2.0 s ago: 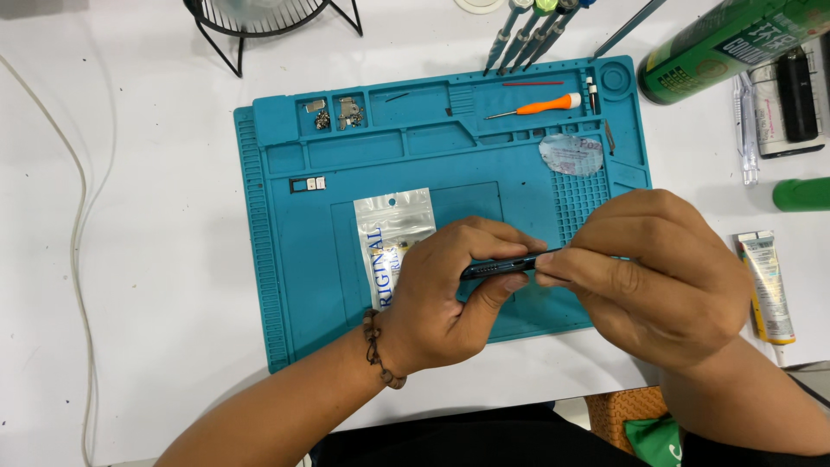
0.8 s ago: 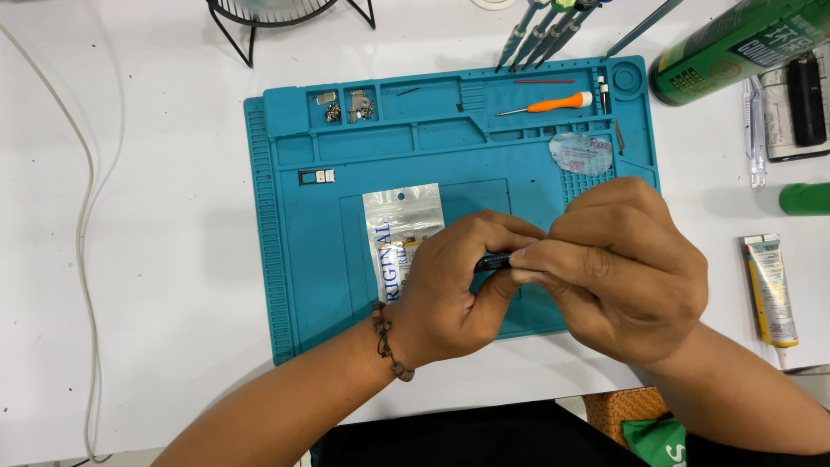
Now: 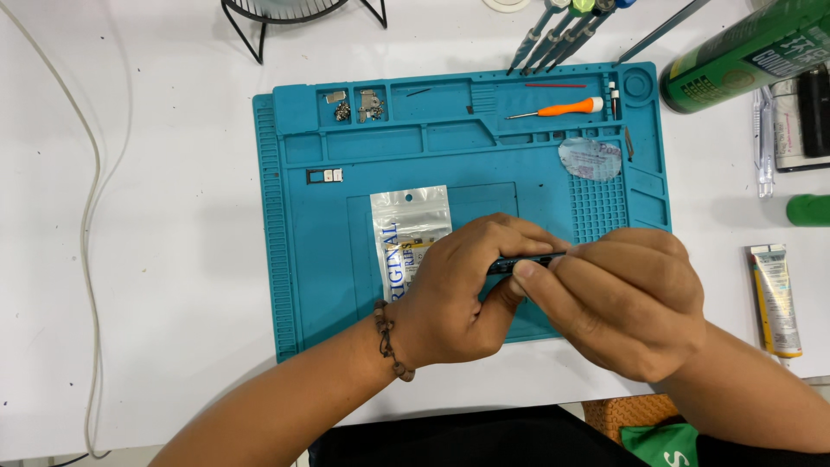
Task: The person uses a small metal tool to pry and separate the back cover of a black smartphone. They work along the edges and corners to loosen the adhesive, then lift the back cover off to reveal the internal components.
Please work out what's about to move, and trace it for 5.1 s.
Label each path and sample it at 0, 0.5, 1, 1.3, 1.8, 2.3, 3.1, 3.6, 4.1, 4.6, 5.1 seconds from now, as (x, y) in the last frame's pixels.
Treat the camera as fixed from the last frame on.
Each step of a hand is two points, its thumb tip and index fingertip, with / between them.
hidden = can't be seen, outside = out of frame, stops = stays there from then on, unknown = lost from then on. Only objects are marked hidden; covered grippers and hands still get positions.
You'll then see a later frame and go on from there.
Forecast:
black smartphone: (521, 262) (508, 260) (499, 259) (496, 260) (493, 259) (506, 260) (503, 256) (523, 251) (590, 277) (612, 272) (612, 274)
left hand: (537, 282)/(546, 253) (533, 270)/(544, 249) (531, 269)/(540, 249) (527, 267)/(540, 251) (530, 279)/(540, 228) (528, 274)/(546, 244) (526, 274)/(543, 244) (544, 271)/(561, 242) (603, 292)/(604, 272) (616, 284)/(611, 276) (616, 283)/(608, 277)
right hand: (539, 275)/(529, 272) (540, 262)/(528, 252) (525, 261)/(514, 253) (520, 258)/(511, 259) (536, 263)/(508, 255) (542, 263)/(524, 255) (532, 266)/(516, 262) (556, 257)/(539, 247) (639, 282)/(626, 274) (661, 255)/(660, 265) (663, 275)/(657, 271)

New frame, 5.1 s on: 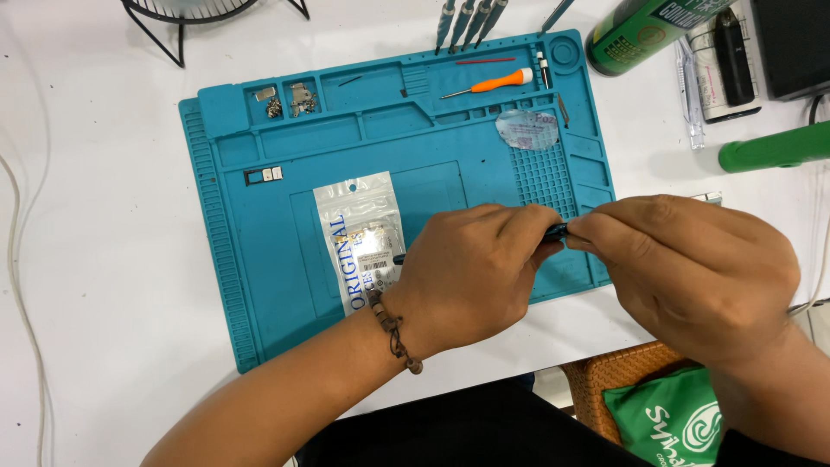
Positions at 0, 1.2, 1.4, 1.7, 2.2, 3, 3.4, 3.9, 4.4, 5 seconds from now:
black smartphone: (547, 235) (543, 236) (544, 240) (547, 248) (548, 237) (523, 243) (513, 241) stops
left hand: (553, 243)/(544, 238) (546, 250)/(540, 245) (548, 256)/(551, 237) (553, 262)/(542, 253) (543, 269)/(551, 226) (468, 258)/(503, 245) (496, 262)/(505, 237) stops
right hand: (588, 227)/(582, 224) (590, 251)/(561, 227) (585, 232)/(575, 233) (580, 238)/(581, 238) (588, 242)/(586, 228) (568, 243)/(564, 231) (581, 238)/(570, 227) (571, 235)/(566, 230) (559, 228)/(557, 223) (556, 230)/(551, 223)

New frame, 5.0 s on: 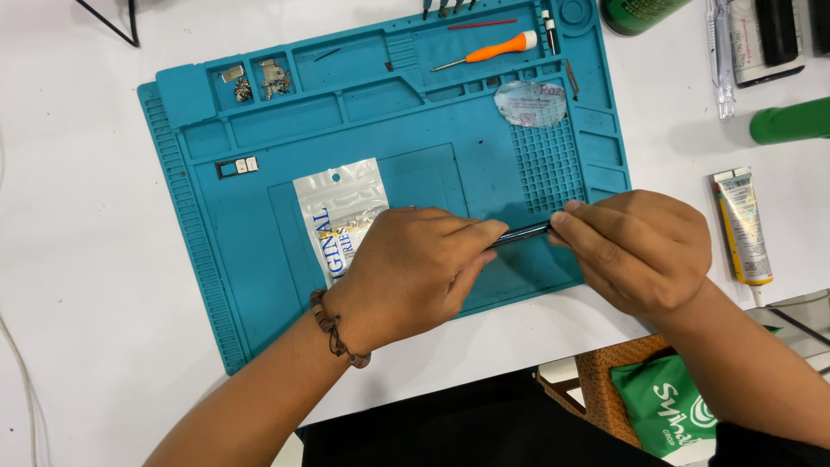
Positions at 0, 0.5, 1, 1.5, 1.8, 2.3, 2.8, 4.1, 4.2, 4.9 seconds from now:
black smartphone: (506, 236) (505, 240) (475, 244) (461, 251) (455, 256) (446, 257) (431, 265) (485, 238) (492, 241) (499, 264)
left hand: (492, 256)/(503, 235) (492, 256)/(502, 236) (483, 268)/(489, 210) (456, 271)/(469, 239) (457, 272)/(470, 242) (455, 273)/(467, 240) (449, 274)/(464, 252) (451, 268)/(461, 234) (458, 271)/(464, 238) (469, 286)/(478, 250)
right hand: (561, 224)/(555, 216) (540, 238)/(533, 226) (521, 237)/(515, 225) (518, 237)/(517, 237) (497, 252)/(497, 247) (468, 261)/(469, 251) (444, 273)/(438, 262) (631, 178)/(609, 174) (620, 183)/(599, 183) (563, 274)/(548, 256)

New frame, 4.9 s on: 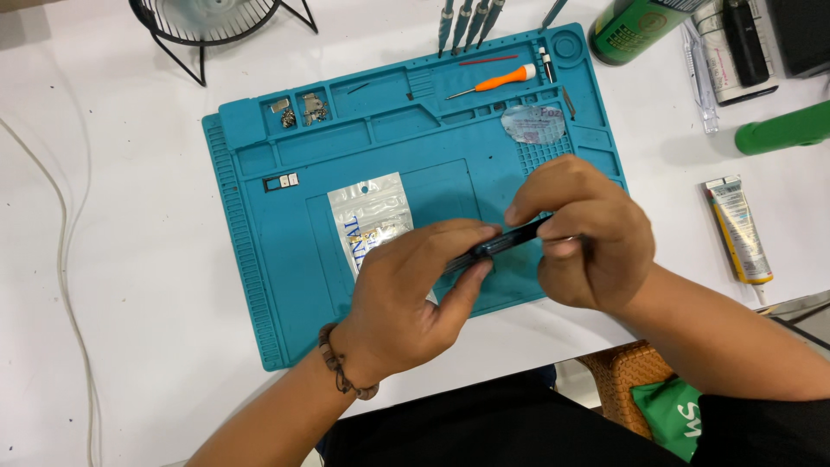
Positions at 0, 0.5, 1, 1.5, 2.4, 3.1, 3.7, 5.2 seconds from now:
black smartphone: (508, 241) (508, 249) (487, 261) (485, 266) (480, 243) (464, 209) (465, 223) (456, 239)
small flat metal pry tool: hidden (537, 255) (495, 266) (494, 281) (555, 163) hidden hidden (526, 178)
left hand: (484, 266)/(490, 233) (487, 272)/(494, 240) (490, 278)/(496, 238) (497, 276)/(499, 248) (473, 265)/(475, 236) (423, 252)/(433, 187) (415, 267)/(455, 237) (406, 275)/(429, 260)
right hand: (561, 242)/(549, 232) (554, 242)/(537, 238) (525, 257)/(501, 251) (511, 279)/(496, 268) (566, 157)/(543, 143) (454, 267)/(466, 151) (458, 272)/(470, 164) (459, 265)/(467, 189)

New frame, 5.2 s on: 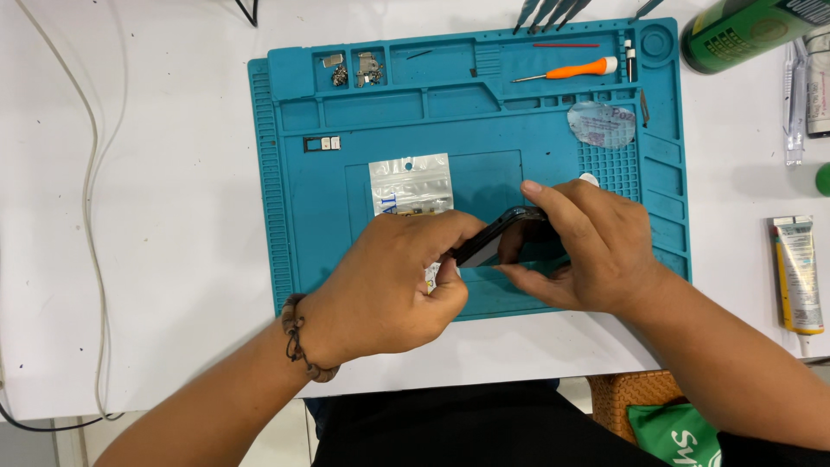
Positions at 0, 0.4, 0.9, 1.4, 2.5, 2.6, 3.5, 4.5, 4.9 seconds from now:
black smartphone: (508, 237) (511, 234) (548, 231) (593, 251) (602, 264) (604, 264) (589, 281) stops
small flat metal pry tool: (587, 180) (587, 180) (587, 180) hidden (658, 285) (655, 283) (646, 300) (636, 297) (604, 296)
left hand: (451, 268)/(479, 256) (482, 274)/(520, 258) (544, 248)/(553, 221) (586, 263)/(599, 239) (622, 277)/(634, 255) (622, 275)/(639, 254) (609, 295)/(617, 280) (600, 296)/(623, 264) (578, 281)/(616, 266)
right hand: (501, 263)/(529, 185) (499, 269)/(537, 186) (598, 205)/(609, 167) (585, 197)/(601, 179) (641, 301)/(675, 289) (640, 295)/(675, 286) (634, 307)/(660, 308) (618, 315)/(646, 307) (596, 304)/(623, 303)

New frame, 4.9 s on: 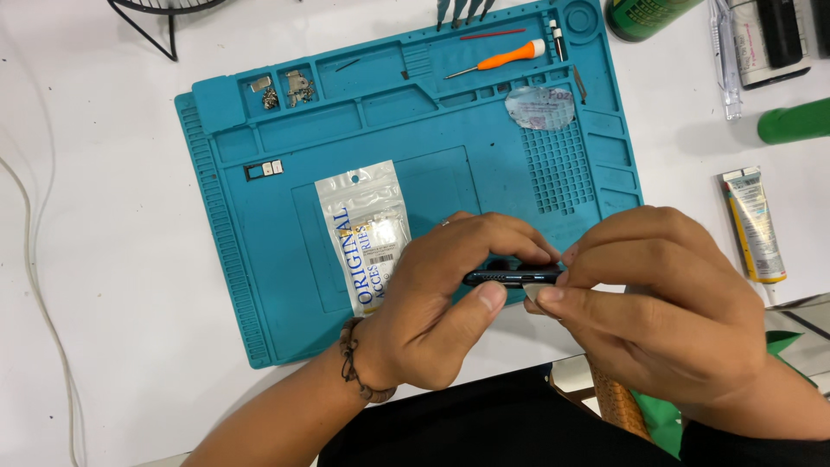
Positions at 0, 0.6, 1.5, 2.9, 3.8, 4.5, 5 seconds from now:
black smartphone: (516, 276) (504, 279) (497, 285) (568, 263) (592, 244) (345, 274) (359, 272)
small flat metal pry tool: (536, 292) (514, 293) (507, 299) (589, 276) hidden hidden hidden
left hand: (500, 284)/(545, 260) (491, 285)/(546, 270) (488, 305)/(545, 290) (569, 276)/(582, 242) (560, 245)/(552, 271) (341, 292)/(334, 265) (363, 283)/(351, 259)
right hand: (536, 298)/(557, 295) (535, 306)/(523, 304) (519, 293)/(526, 304) (598, 265)/(607, 268) (606, 243)/(612, 245) (361, 212)/(360, 208) (358, 208)/(360, 208)

